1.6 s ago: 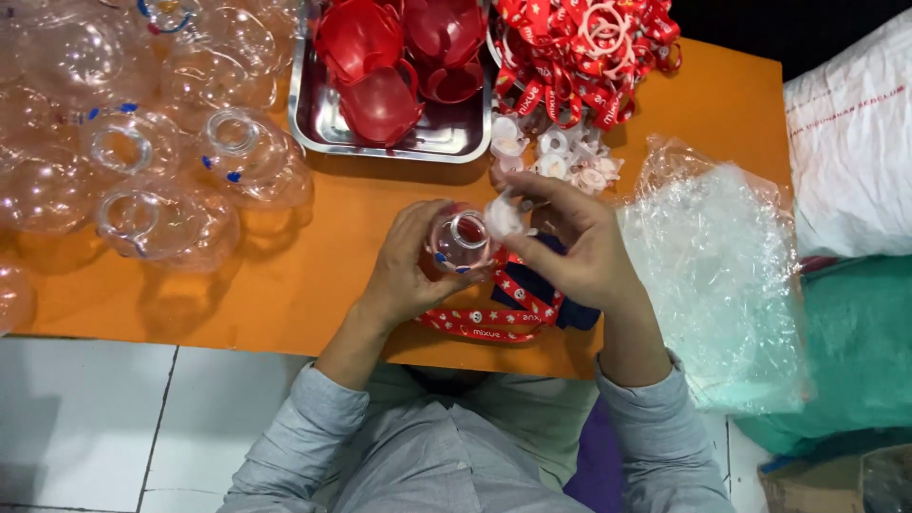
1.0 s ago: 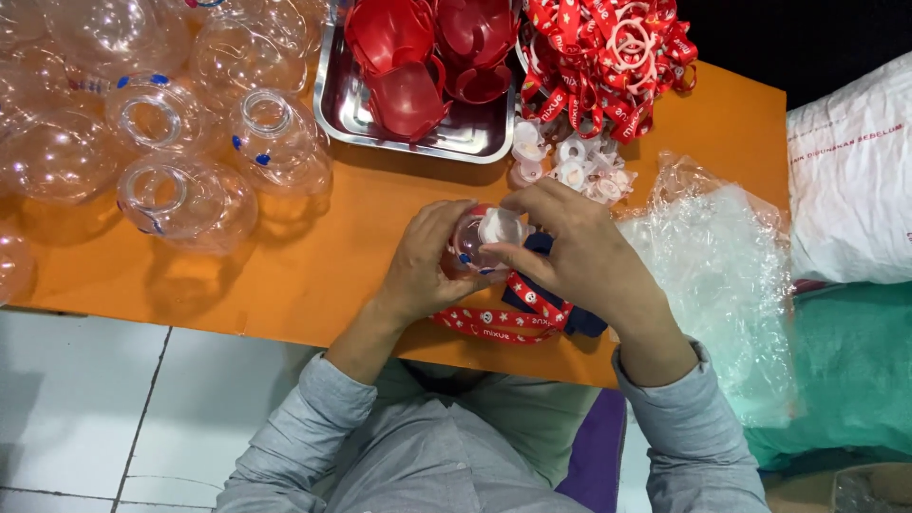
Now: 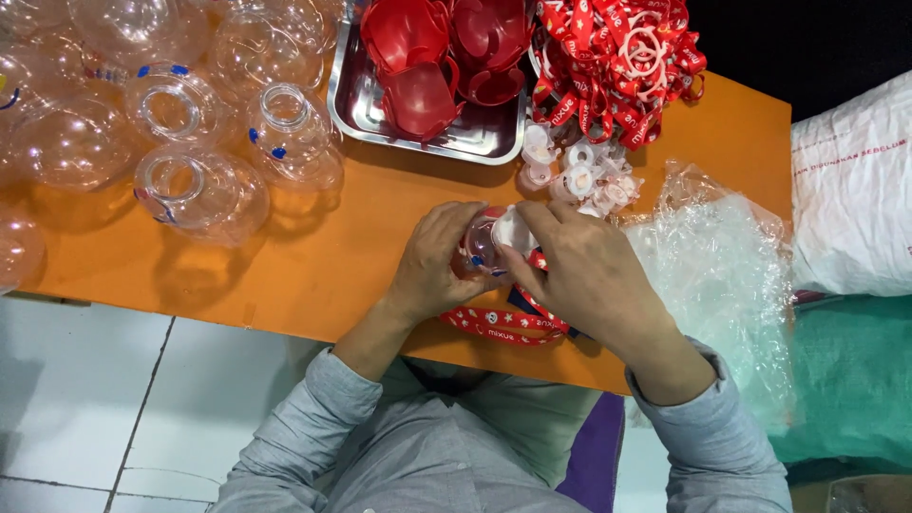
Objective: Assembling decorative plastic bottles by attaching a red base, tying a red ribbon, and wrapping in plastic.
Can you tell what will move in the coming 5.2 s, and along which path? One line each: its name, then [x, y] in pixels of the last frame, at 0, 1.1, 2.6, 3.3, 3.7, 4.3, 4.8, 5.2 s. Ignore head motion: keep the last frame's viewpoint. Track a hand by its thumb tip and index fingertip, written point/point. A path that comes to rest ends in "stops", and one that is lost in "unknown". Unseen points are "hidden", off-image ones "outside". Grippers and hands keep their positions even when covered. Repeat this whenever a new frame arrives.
white crown-shaped cap: [513, 232] [512, 234] [593, 216] [586, 222] stops
white crown-shaped cap: [577, 182] [577, 182] [577, 182] [580, 176] [589, 172] [523, 224] [510, 229] [509, 232]
right hand: [502, 248]/[525, 224] [514, 250]/[498, 201] [598, 227]/[611, 195] [567, 192]/[588, 150] [579, 188]/[590, 149] [528, 246]/[517, 196] [495, 260]/[530, 234] [508, 251]/[484, 209]

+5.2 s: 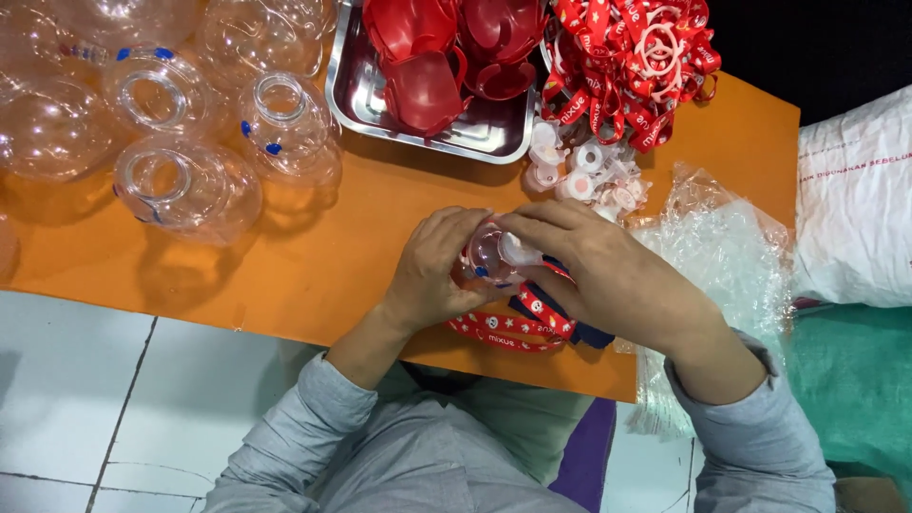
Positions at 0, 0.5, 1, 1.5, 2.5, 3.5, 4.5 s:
clear bottle with red base: [490, 255] [492, 255] [491, 256] [500, 274] [487, 273] stops
red printed lanyard ribbon: [513, 329] [513, 329] [513, 329] [513, 329] [480, 335] [487, 308] [480, 329]
left hand: [517, 294]/[490, 216] [520, 292]/[492, 219] [522, 295]/[489, 221] [526, 307]/[501, 231] [431, 272]/[443, 232] [382, 234]/[377, 210] [403, 253]/[401, 250]
right hand: [517, 268]/[493, 222] [506, 273]/[513, 217] [531, 281]/[559, 188] [502, 324]/[526, 252] [515, 286]/[528, 242] [601, 294]/[630, 268] [592, 299]/[611, 283]

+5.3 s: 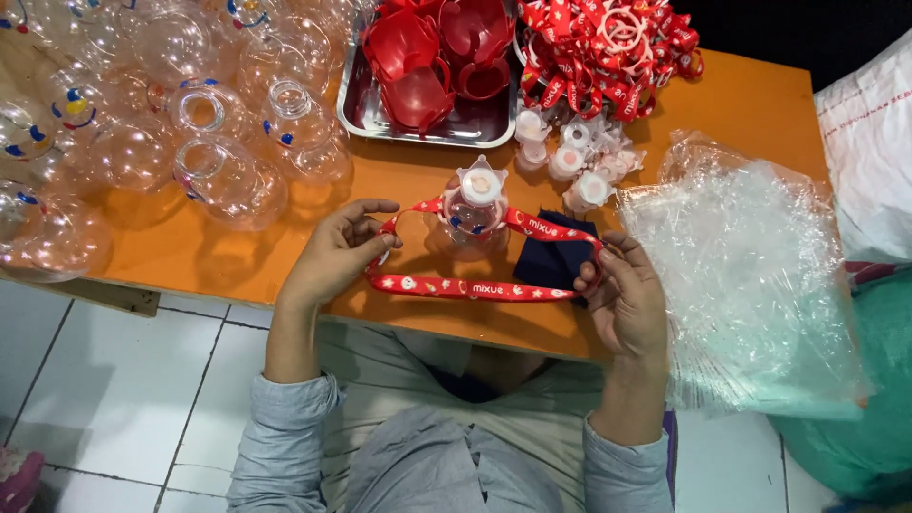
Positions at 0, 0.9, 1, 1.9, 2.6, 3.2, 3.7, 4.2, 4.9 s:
red printed lanyard ribbon: [477, 289] [488, 288] [489, 284] [524, 202] [544, 70] [561, 67] [512, 110] [477, 179] [518, 275]
left hand: [392, 243]/[395, 207] [386, 230]/[398, 187] [388, 234]/[402, 185] [335, 209]/[363, 162] [444, 86]/[486, 71] [509, 141]/[515, 106] [429, 114]/[428, 100] [384, 165]/[389, 159] [431, 280]/[424, 255]
right hand: [600, 254]/[606, 237] [576, 255]/[593, 232] [553, 259]/[568, 244] [648, 274]/[634, 271] [594, 97]/[593, 61] [629, 29]/[654, 21] [588, 135]/[589, 100] [579, 188]/[576, 170] [512, 310]/[550, 272]

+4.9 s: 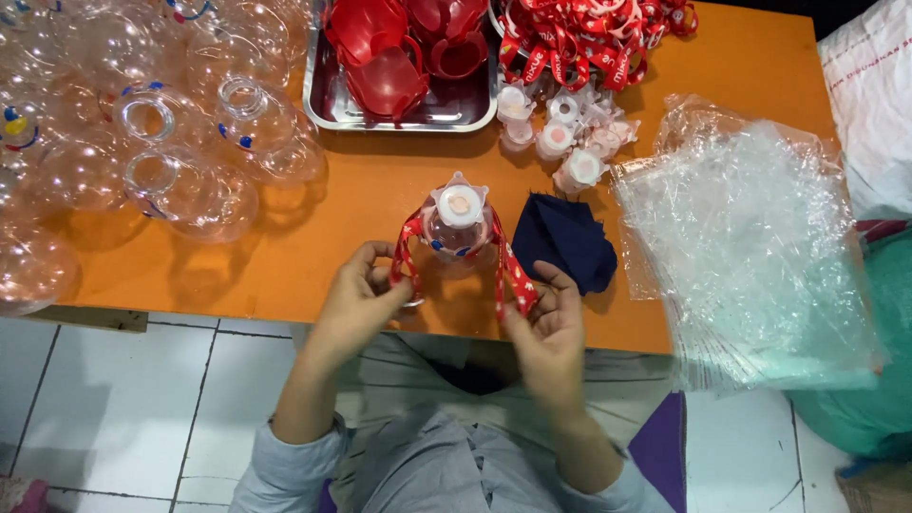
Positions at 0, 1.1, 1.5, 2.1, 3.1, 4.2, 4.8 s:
red printed lanyard ribbon: [506, 271] [455, 282] [453, 275] [453, 261] [457, 246] [468, 237] [468, 237]
left hand: [415, 283]/[407, 256] [434, 272]/[433, 273] [459, 292]/[454, 285] [444, 262]/[435, 251] [444, 258]/[433, 248] [447, 266]/[445, 267] [437, 268]/[435, 267]
right hand: [501, 311]/[538, 267] [462, 309]/[455, 278] [449, 299]/[472, 258] [454, 281]/[471, 240] [466, 267]/[482, 234] [512, 292]/[512, 292] [728, 285]/[804, 267]

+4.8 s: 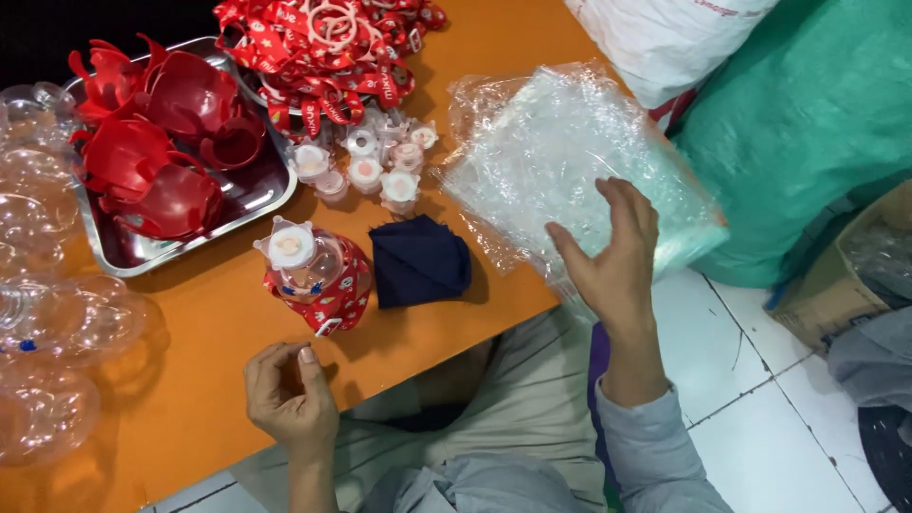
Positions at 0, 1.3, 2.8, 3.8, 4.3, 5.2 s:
clear plastic bag: hidden [348, 320] [263, 396] [227, 390] [236, 387] [198, 402]
left hand: [303, 350]/[304, 348] [396, 409]/[345, 329] [146, 414]/[174, 419] [256, 378]/[221, 350] [256, 376]/[211, 352] [335, 415]/[270, 382]
right hand: [552, 227]/[596, 183] [403, 412]/[386, 385] [333, 326]/[324, 283] [294, 475]/[266, 403] [378, 422]/[363, 362] [304, 335]/[334, 230]

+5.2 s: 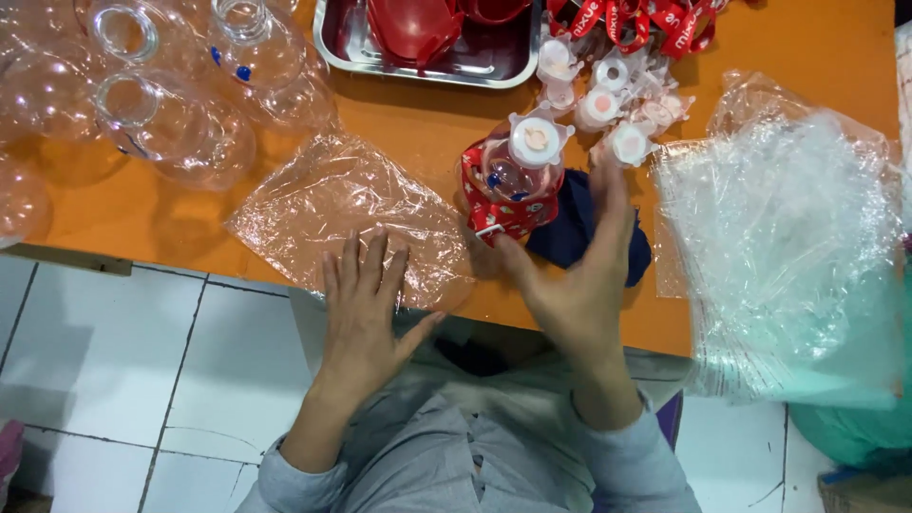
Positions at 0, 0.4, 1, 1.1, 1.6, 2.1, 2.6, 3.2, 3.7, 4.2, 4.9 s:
clear bottle with red base: [512, 177] [514, 177] [552, 252] [541, 267] [506, 299] [534, 259] [541, 261] [551, 234] [552, 232] [558, 228] [494, 246]
red printed lanyard ribbon: [502, 212] [484, 213] [556, 271] [542, 290] [502, 320] [536, 276] [548, 278] [547, 240] [554, 233] [553, 225] [487, 244]
white crown-shaped cap: [536, 140] [541, 140] [662, 209] [645, 218] [596, 253] [633, 239] [640, 238] [644, 245] [651, 264] [648, 275] [488, 347]
clear plastic bag: [356, 228] [356, 228] [370, 207] [373, 196] [373, 193] [420, 181] [434, 186] [462, 154] [472, 151] [483, 152] [482, 164]
left hand: [439, 313]/[408, 248] [448, 330]/[441, 267] [413, 255]/[441, 227] [418, 250]/[441, 217] [415, 241]/[436, 192] [471, 276]/[494, 213] [473, 291]/[507, 235] [509, 288]/[523, 227] [503, 278]/[512, 231] [543, 299]/[540, 266] [443, 238]/[492, 208]
right hand: [501, 235]/[607, 155] [475, 175]/[524, 121] [589, 244]/[599, 189] [562, 268]/[570, 222] [530, 304]/[536, 253] [575, 270]/[561, 227] [603, 252]/[575, 215] [598, 243]/[597, 203] [546, 255]/[579, 214] [546, 240]/[598, 216] [491, 279]/[524, 259]

